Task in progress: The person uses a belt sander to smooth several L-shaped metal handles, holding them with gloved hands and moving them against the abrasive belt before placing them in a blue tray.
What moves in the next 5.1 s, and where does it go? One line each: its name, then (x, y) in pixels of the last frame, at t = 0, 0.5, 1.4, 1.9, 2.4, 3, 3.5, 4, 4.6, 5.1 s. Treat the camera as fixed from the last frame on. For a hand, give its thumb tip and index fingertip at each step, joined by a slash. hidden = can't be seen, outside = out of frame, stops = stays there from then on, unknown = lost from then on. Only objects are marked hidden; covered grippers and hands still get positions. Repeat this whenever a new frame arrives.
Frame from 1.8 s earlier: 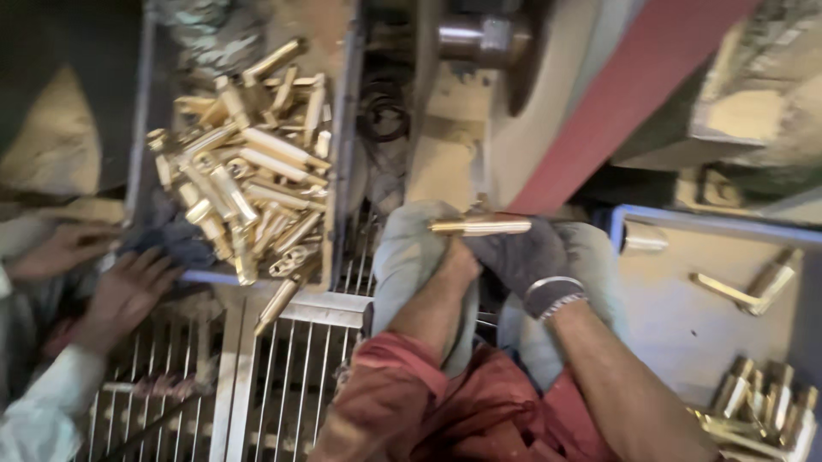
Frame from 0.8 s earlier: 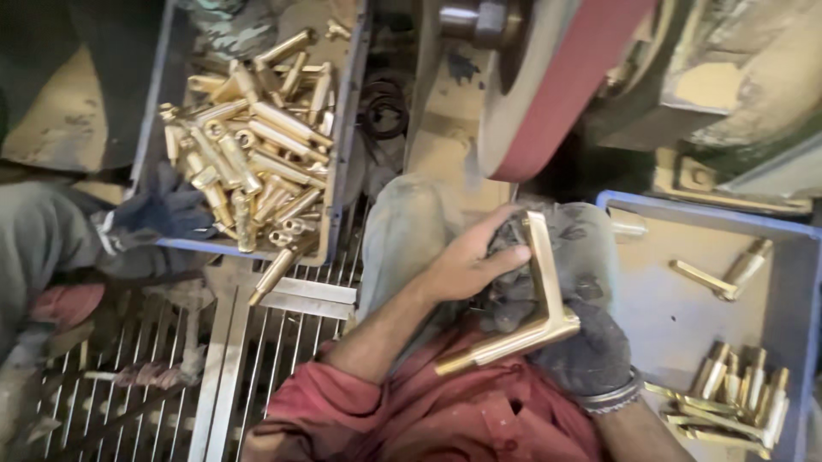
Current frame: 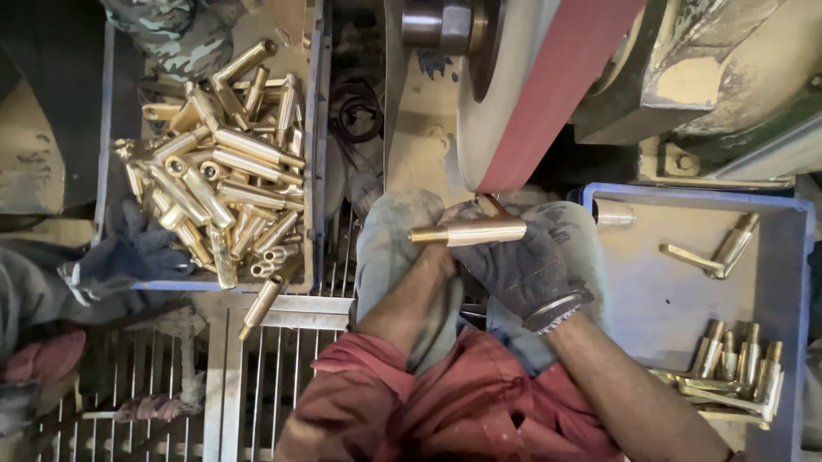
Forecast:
L-shaped brass handle: (485, 232) (475, 214) (519, 345) (358, 234) (212, 153) stops
L-shaped brass handle: hidden hidden hidden hidden hidden hidden (735, 405) (718, 391) (721, 388) (574, 391)
small grey rag: hidden hidden (454, 296) (319, 277) (103, 194) (367, 309) (358, 294) (348, 283) (376, 291) (493, 338)
left hand: (474, 208)/(489, 208) (465, 202)/(476, 203) (462, 315)/(460, 273) (339, 280)/(333, 261) (141, 187)/(93, 182) (373, 312)/(374, 292) (367, 291)/(359, 282) (367, 285)/(355, 273) (385, 302)/(379, 276) (505, 344)/(507, 317)
right hand: (520, 222)/(481, 210) (503, 201)/(476, 196) (558, 328)/(498, 301) (492, 302)/(457, 294) (481, 295)/(455, 292) (675, 296)/(662, 274) (660, 394)/(667, 392) (658, 389)/(657, 386) (733, 380)/(720, 370) (634, 401)/(570, 372)

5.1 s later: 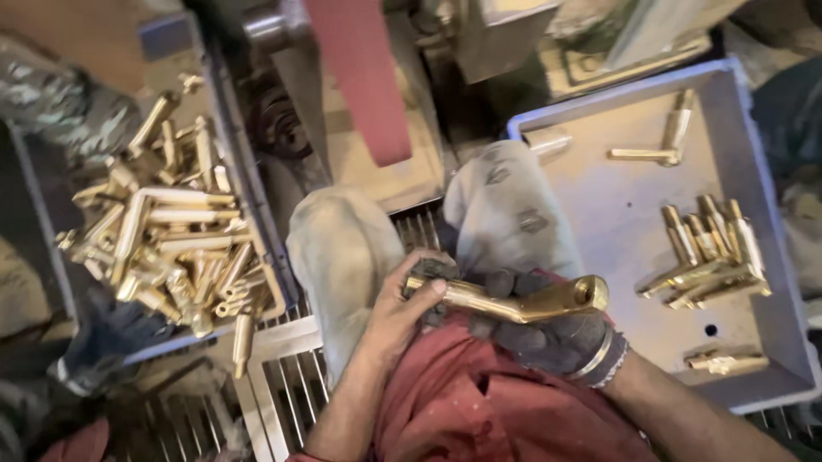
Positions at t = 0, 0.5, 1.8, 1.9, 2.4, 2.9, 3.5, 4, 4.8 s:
L-shaped brass handle: (503, 307) (475, 245) (425, 159) (423, 158) (419, 163) (416, 158) (407, 165) (401, 169) (397, 166)
small grey rag: (433, 285) (394, 244) (389, 196) (389, 196) (390, 198) (378, 199) (377, 201) (377, 203) (369, 205)
left hand: (442, 286)/(443, 263) (418, 258)/(405, 227) (374, 166)/(387, 178) (373, 166)/(388, 177) (374, 167)/(387, 177) (361, 170)/(376, 176) (358, 173)/(370, 181) (357, 173)/(369, 183) (349, 175)/(362, 181)
right hand: (555, 297)/(499, 292) (493, 264)/(488, 225) (435, 158)/(433, 128) (434, 156)/(433, 115) (420, 126)/(434, 167) (420, 169)/(425, 126) (424, 161)/(428, 136) (415, 144)/(422, 151) (417, 165)/(422, 141)

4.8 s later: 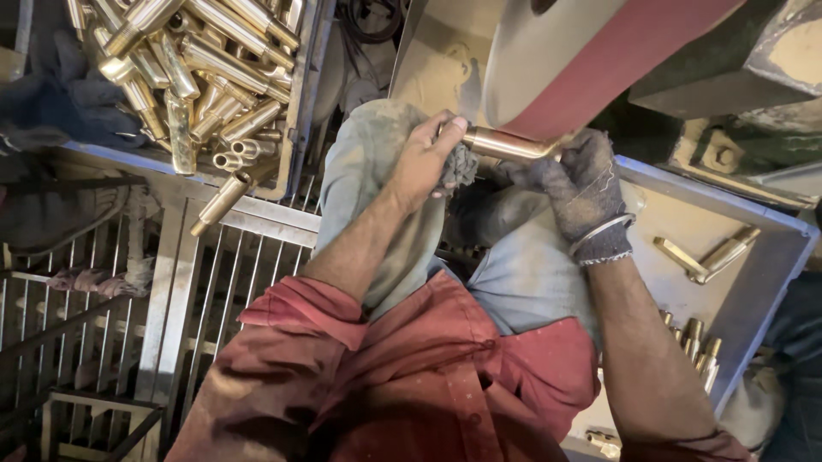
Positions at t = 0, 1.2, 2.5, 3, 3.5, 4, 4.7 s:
L-shaped brass handle: (520, 148) (529, 150) (527, 186) (548, 292) (513, 210) (504, 163) (487, 148)
small grey rag: (459, 166) (456, 159) (464, 197) (473, 208) (488, 172) (467, 149) (476, 148)
left hand: (462, 121)/(467, 135) (457, 120)/(463, 123) (473, 168)/(472, 167) (495, 237)/(495, 189) (510, 164)/(516, 166) (481, 142)/(498, 146) (468, 130)/(486, 137)
right hand: (542, 161)/(561, 138) (532, 169)/(546, 145) (573, 171)/(553, 177) (601, 278)/(545, 267) (509, 221)/(483, 190) (488, 182)/(464, 149) (477, 170)/(454, 142)

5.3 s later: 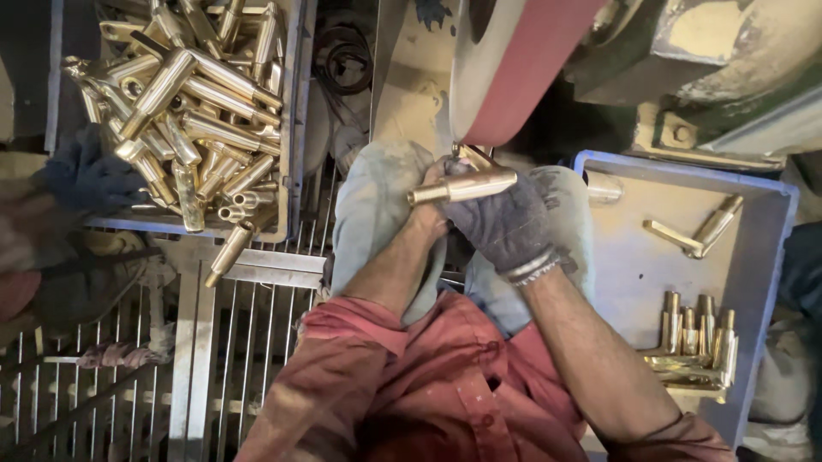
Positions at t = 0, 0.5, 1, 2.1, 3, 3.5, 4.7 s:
L-shaped brass handle: (479, 185) (517, 303) (451, 263) hidden hidden hidden hidden
L-shaped brass handle: hidden hidden hidden hidden (694, 350) (768, 375) (546, 234)
small grey rag: (455, 168) (482, 224) (400, 296) (360, 251) (372, 245) (383, 246) (453, 227)
left hand: (453, 157)/(473, 162) (497, 237)/(497, 190) (411, 311)/(406, 261) (340, 240)/(345, 231) (387, 252)/(376, 227) (394, 244)/(387, 215) (467, 214)/(470, 202)
right hand: (468, 201)/(455, 174) (561, 275)/(498, 260) (515, 255)/(466, 249) (563, 258)/(550, 235) (671, 364)/(676, 360) outside (550, 255)/(551, 216)

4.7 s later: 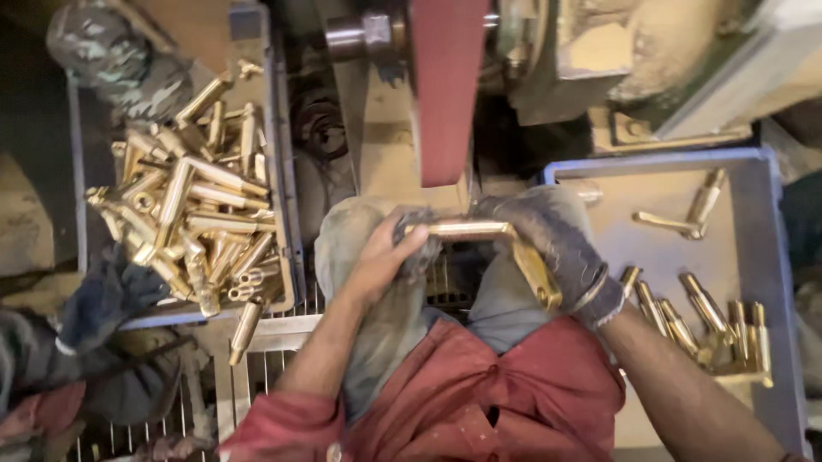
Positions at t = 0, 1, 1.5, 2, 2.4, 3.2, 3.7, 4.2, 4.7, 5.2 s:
L-shaped brass handle: (498, 232) (457, 177) (449, 182) (456, 179) (454, 180) (438, 185) (451, 183) (445, 182) (431, 186) (441, 187)
small grey rag: (416, 246) (411, 204) (411, 206) (404, 210) (402, 210) (402, 209) (402, 216) stops
left hand: (424, 232)/(428, 220) (401, 177)/(413, 181) (401, 177)/(411, 186) (394, 180)/(406, 180) (393, 179)/(401, 186) (390, 179)/(400, 187) (394, 185)/(403, 187) (385, 181)/(394, 188) (384, 182)/(393, 191) (388, 183)/(399, 187)
right hand: (506, 250)/(494, 215) (464, 181)/(473, 140) (458, 148)/(466, 188) (469, 188)/(484, 138) (462, 192)/(470, 167) (453, 161)/(456, 164) (466, 193)/(476, 154) (458, 192)/(459, 172) (453, 169)/(460, 159) (469, 172)/(474, 169)

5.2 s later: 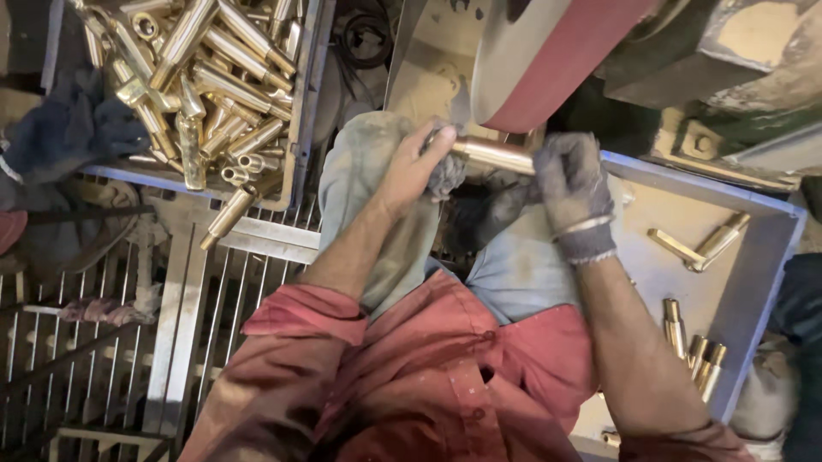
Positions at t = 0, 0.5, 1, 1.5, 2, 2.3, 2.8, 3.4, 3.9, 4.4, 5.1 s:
L-shaped brass handle: (503, 157) (511, 156) (492, 151) (482, 149) (500, 179) (546, 229) (517, 159) (508, 153) (555, 244) (505, 209) (491, 165)
small grey rag: (446, 173) (442, 168) (438, 169) (436, 162) (436, 190) (454, 217) (448, 171) (453, 175) (471, 197) (485, 176) (468, 151)
left hand: (448, 131)/(456, 141) (440, 133)/(448, 130) (437, 126)/(443, 135) (433, 124)/(438, 137) (440, 153)/(447, 161) (467, 195)/(469, 181) (451, 134)/(458, 132) (460, 135)/(462, 147) (496, 209)/(492, 200) (496, 167)/(505, 161) (464, 143)/(489, 149)
right hand: (541, 151)/(546, 151) (518, 176)/(532, 152) (519, 160)/(532, 147) (520, 141)/(519, 136) (538, 180)/(544, 175) (546, 247)/(584, 216) (522, 179)/(548, 150) (545, 151)/(536, 154) (605, 218)/(546, 205) (553, 195)/(508, 178) (535, 146)/(499, 134)

